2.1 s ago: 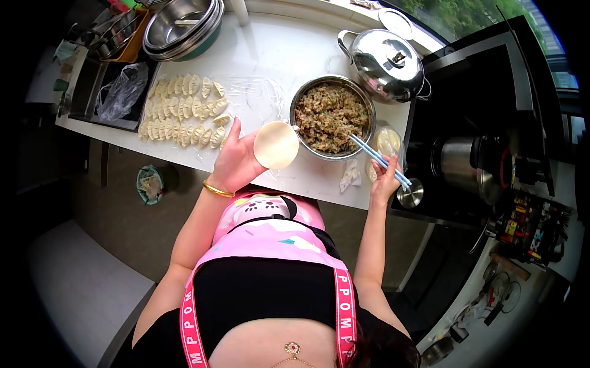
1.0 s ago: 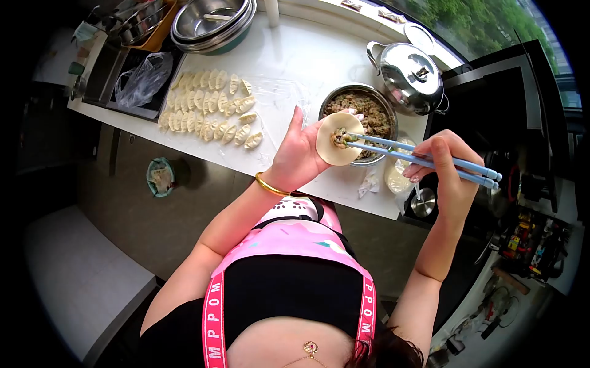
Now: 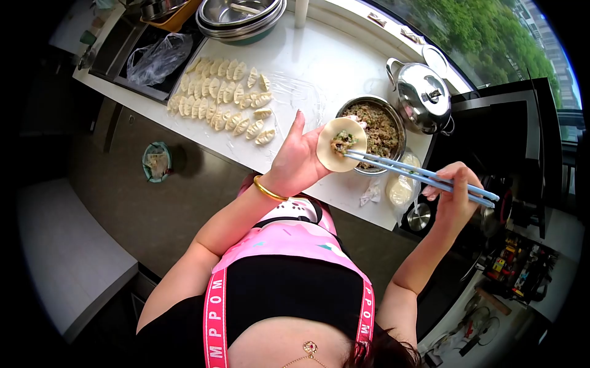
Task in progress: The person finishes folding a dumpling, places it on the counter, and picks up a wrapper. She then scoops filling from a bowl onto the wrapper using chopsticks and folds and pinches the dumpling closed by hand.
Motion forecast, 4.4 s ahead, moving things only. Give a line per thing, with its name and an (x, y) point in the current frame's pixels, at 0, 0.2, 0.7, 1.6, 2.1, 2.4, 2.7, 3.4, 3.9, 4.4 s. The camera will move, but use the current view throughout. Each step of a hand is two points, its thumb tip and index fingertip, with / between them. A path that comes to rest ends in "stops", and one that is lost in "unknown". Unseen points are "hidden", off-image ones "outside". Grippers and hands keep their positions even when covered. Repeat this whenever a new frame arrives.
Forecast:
round dumpling wrapper: (341, 144) (341, 145) (337, 142) (340, 143) (315, 135) (320, 137) (326, 139) (337, 143) stops
pair of light blue chopsticks: (419, 176) (410, 173) (416, 170) (414, 167) (410, 183) (399, 180) (392, 181) (423, 190) (407, 178) (407, 177)
left hand: (299, 109)/(351, 122) (297, 109)/(350, 121) (292, 105)/(350, 116) (297, 104)/(350, 117) (274, 104)/(323, 110) unknown
right hand: (464, 167)/(441, 174) (452, 167)/(429, 173) (458, 167)/(434, 172) (457, 169)/(433, 169) (419, 178)/(410, 179) (406, 174)/(396, 174) (403, 183)/(394, 180) (453, 200)/(433, 196) (442, 183)/(421, 181) (449, 184)/(427, 182)

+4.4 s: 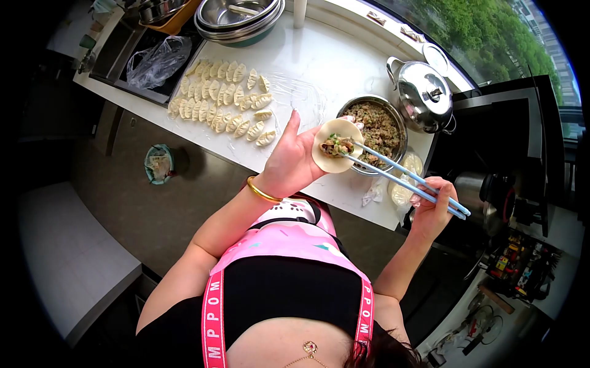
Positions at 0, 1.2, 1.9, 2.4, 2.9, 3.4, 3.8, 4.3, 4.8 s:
round dumpling wrapper: (337, 146) (335, 142) (345, 140) (347, 138) (340, 140) (336, 150) (339, 164) (335, 163) (346, 156)
pair of light blue chopsticks: (407, 178) (391, 177) (410, 189) stops
left hand: (294, 108)/(347, 123) (292, 104)/(347, 116) (299, 104)/(353, 110) (323, 121)/(352, 114) (306, 117)/(345, 114) (294, 114)/(345, 117) (298, 119)/(354, 135) (303, 115)/(354, 133) (310, 109)/(361, 126)
right hand: (450, 185)/(428, 183) (394, 170)/(389, 169) (345, 170)/(346, 166) (350, 154)/(361, 155) (348, 153)/(359, 152) (345, 179)/(353, 179) (363, 144)/(370, 140) (356, 162)/(359, 157) (384, 141)/(385, 136)

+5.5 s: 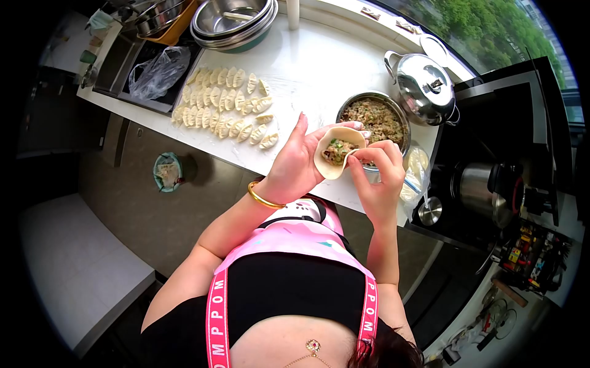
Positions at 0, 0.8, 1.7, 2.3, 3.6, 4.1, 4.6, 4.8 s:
round dumpling wrapper: (338, 152) (337, 147) (343, 143) (350, 142) (352, 141) (353, 143) (347, 140) (347, 140)
left hand: (301, 110)/(356, 122) (294, 105)/(351, 115) (346, 140)/(354, 128) (346, 137)/(359, 133) (348, 139)/(345, 136) (350, 141)/(348, 137) (344, 138)/(343, 134) (341, 138)/(341, 132)
right hand: (351, 161)/(357, 159) (339, 178)/(339, 177) (356, 138)/(367, 142) (357, 146)/(374, 132) (353, 142)/(360, 140) (361, 142)/(363, 140) (350, 140)/(358, 137) (350, 140)/(357, 136)

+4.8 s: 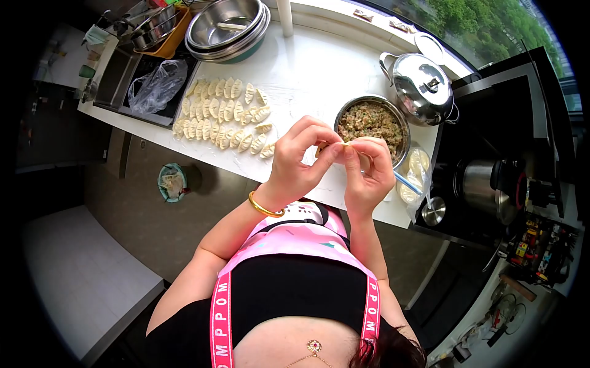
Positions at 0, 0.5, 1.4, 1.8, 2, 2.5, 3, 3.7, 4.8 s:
round dumpling wrapper: (341, 149) (341, 150) (340, 151) (342, 151) (343, 152) (346, 151) (348, 154) (341, 161) (338, 166)
left hand: (335, 147)/(335, 142) (333, 145)/(333, 138) (338, 150)/(335, 138) (334, 151)/(334, 141) (334, 149)/(332, 143) (336, 147)/(334, 141) (333, 162)/(331, 139) (320, 167)/(315, 153) (315, 167)/(291, 145)
right hand: (344, 148)/(351, 145) (352, 151)/(358, 146) (349, 149)/(351, 147) (352, 149)/(354, 147) (350, 149)/(355, 145) (348, 148)/(354, 144) (363, 148)/(362, 148) (365, 162)/(357, 155) (362, 167)/(352, 159)

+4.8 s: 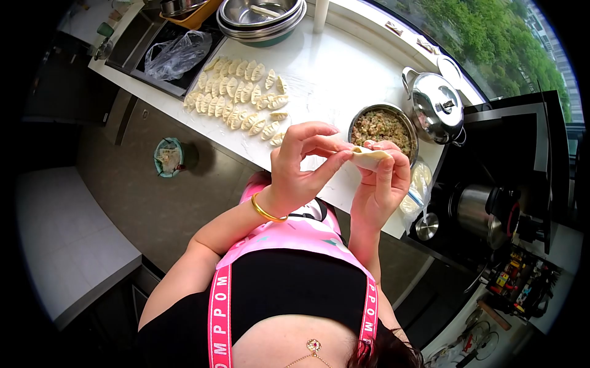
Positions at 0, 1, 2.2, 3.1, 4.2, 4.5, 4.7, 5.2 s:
left hand: (347, 156)/(331, 129) (351, 159)/(329, 123) (352, 167)/(322, 123) (350, 160)/(326, 124) (354, 166)/(323, 135) (356, 168)/(323, 125) (354, 165)/(322, 128) (362, 172)/(330, 125)

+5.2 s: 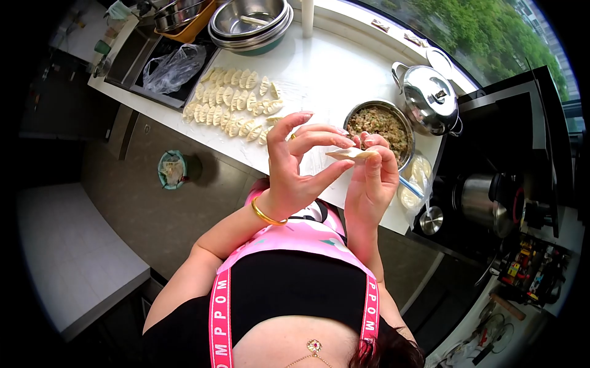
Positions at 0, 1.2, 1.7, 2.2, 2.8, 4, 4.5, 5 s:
round dumpling wrapper: (352, 155) (414, 198) (457, 220) (452, 230) (438, 215) (423, 211) stops
left hand: (349, 160)/(310, 114) (408, 200)/(400, 154) (383, 205)/(395, 193) (384, 195)/(394, 188) (410, 209)/(419, 189) (417, 207)/(422, 201) (418, 203)/(421, 197) (416, 203)/(421, 195)
right hand: (377, 159)/(369, 154) (425, 200)/(422, 197) (468, 225)/(465, 220) (461, 236)/(457, 231) (443, 216)/(442, 214) (424, 215)/(432, 209) (426, 213)/(432, 211) (430, 214)/(438, 209)

